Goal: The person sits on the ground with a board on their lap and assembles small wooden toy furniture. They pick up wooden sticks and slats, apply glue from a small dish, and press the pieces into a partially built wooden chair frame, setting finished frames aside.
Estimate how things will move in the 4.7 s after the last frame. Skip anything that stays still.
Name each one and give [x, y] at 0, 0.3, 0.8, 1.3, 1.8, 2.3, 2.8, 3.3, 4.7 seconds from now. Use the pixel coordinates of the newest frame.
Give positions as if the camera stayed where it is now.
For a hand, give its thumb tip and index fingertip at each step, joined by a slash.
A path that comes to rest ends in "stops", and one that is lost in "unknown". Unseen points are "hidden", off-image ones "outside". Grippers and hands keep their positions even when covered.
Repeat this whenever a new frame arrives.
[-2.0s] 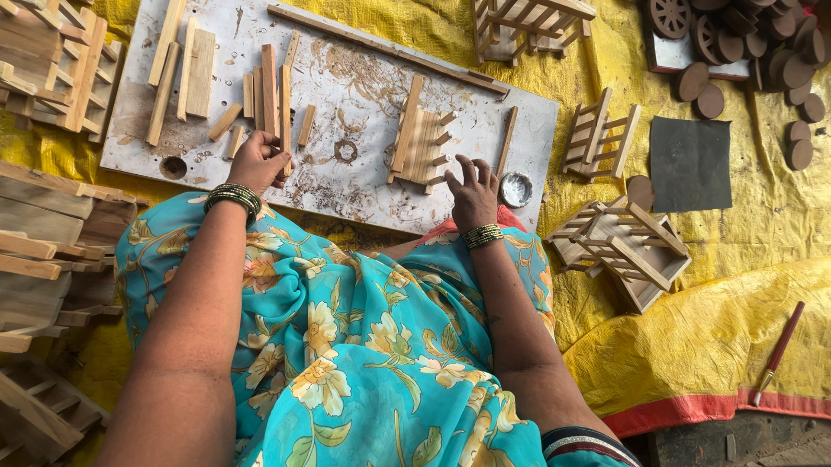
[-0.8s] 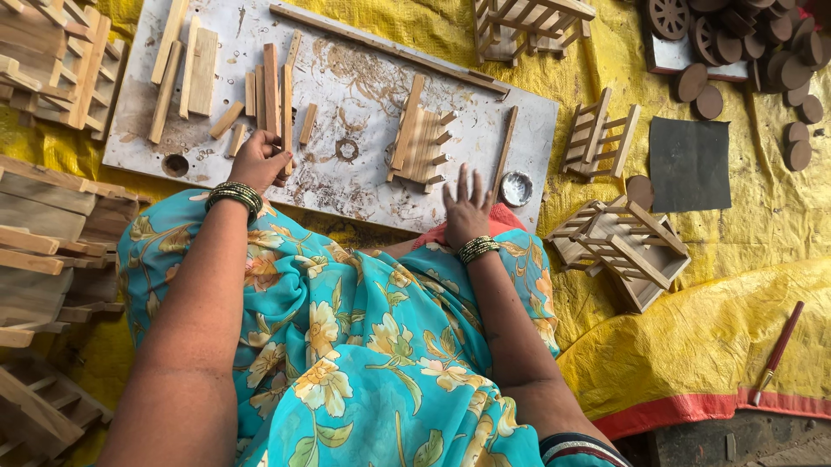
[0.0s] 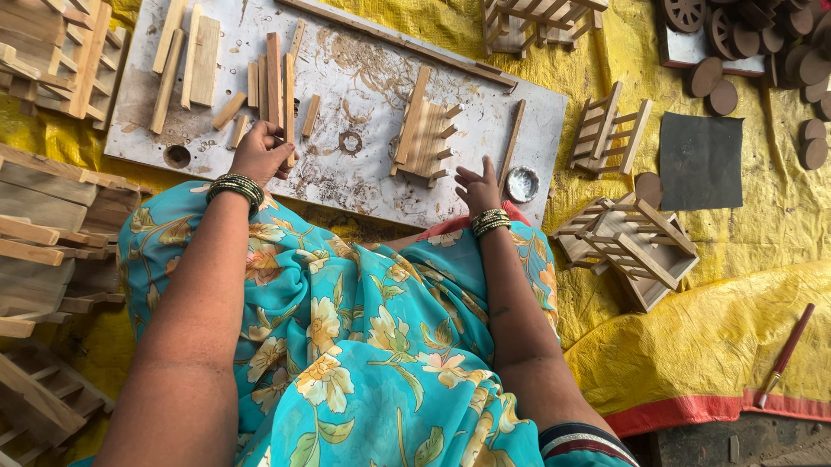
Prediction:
light wooden stick: [288, 108] [291, 108] [289, 106] [419, 110] [430, 118] [438, 121] [439, 121] [437, 122] [438, 128]
left hand: [294, 142]/[286, 134] [294, 143]/[286, 134] [292, 142]/[283, 132] [396, 152]/[395, 138] [415, 154]/[408, 137] [422, 159]/[416, 139] [424, 159]/[417, 141] [423, 160]/[416, 141] [397, 91]/[383, 81]
right hand: [464, 180]/[484, 146] [450, 179]/[467, 140] [445, 169]/[464, 128] [464, 155]/[478, 123] [467, 151]/[477, 122] [465, 152]/[475, 121] [463, 153]/[475, 123] [464, 154]/[474, 124] [438, 166]/[445, 123]

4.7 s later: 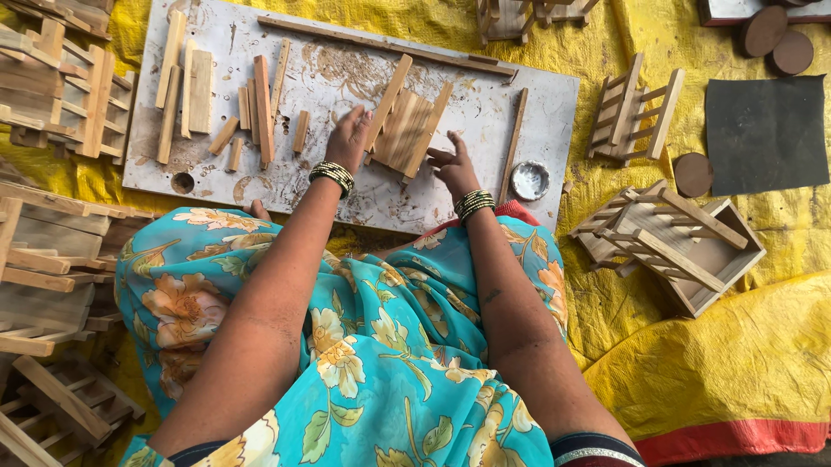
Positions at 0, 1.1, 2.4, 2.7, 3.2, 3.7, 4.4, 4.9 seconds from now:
partly built wooden frame with slatted sides: [404, 126] [393, 146] [389, 143] stops
left hand: [377, 98]/[368, 88] [371, 173]/[373, 164] [385, 140]/[389, 127] [419, 110]/[398, 83] [407, 106]/[398, 79] [409, 107]/[402, 88] stops
right hand: [437, 169]/[444, 123] [439, 191]/[446, 139] [441, 134]/[455, 110] [427, 139]/[443, 112] [423, 121]/[435, 90] [422, 124]/[430, 92] [420, 124]/[434, 93] [415, 124]/[415, 98]

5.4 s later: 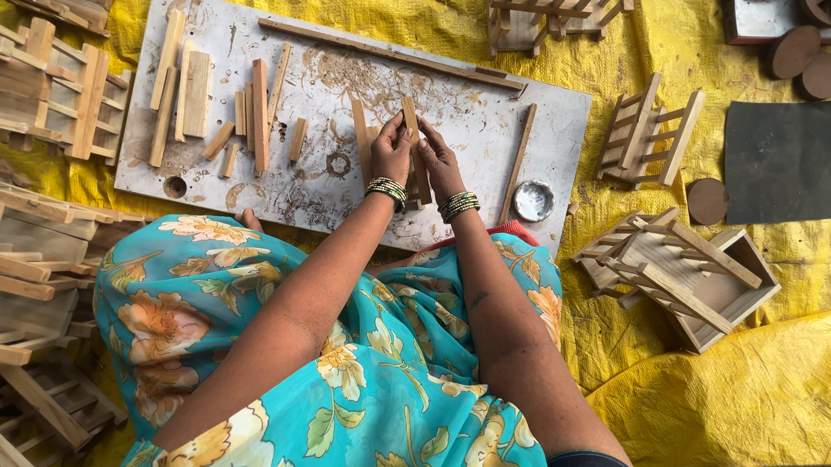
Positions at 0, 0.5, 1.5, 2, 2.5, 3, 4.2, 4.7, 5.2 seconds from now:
left hand: [411, 120]/[405, 99] [413, 118]/[405, 99] [418, 117]/[403, 93] [431, 148]/[408, 108] [333, 153]/[328, 123] [367, 212]/[355, 161] [379, 208]/[378, 165] [381, 208]/[378, 165] [404, 167]/[400, 142]
right hand: [416, 135]/[416, 110] [416, 137]/[416, 110] [418, 135]/[451, 98] [442, 132]/[467, 103] [455, 148]/[463, 121] [430, 201]/[436, 153] [427, 202]/[418, 172] [426, 201]/[418, 170] [448, 183]/[452, 138]

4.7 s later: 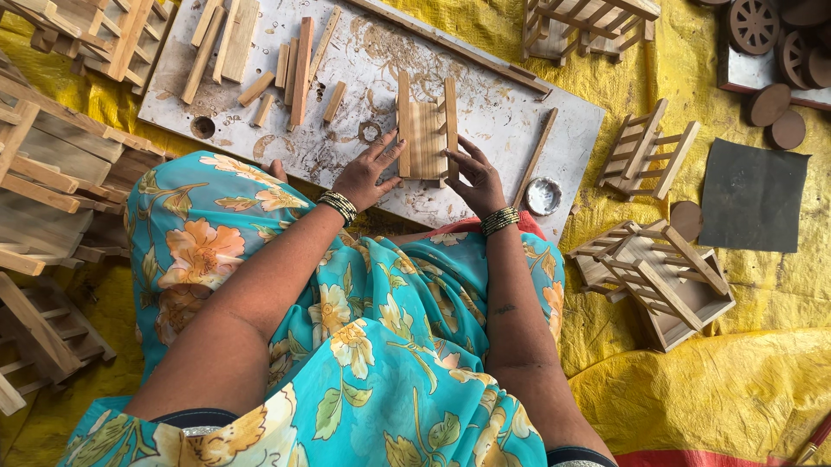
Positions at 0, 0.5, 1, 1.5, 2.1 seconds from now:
partly built wooden frame with slatted sides: [426, 135] [423, 132] [405, 131] stops
light wooden stick: [452, 130] [449, 128] [434, 132] stops
left hand: [400, 183]/[406, 140] [432, 146]/[429, 122] [427, 113]/[425, 98] [434, 130]/[432, 102] [435, 133]/[431, 104]
right hand: [445, 182]/[443, 151] [470, 167]/[477, 127] [449, 180]/[451, 140] [441, 137]/[456, 115] [436, 136]/[455, 116]

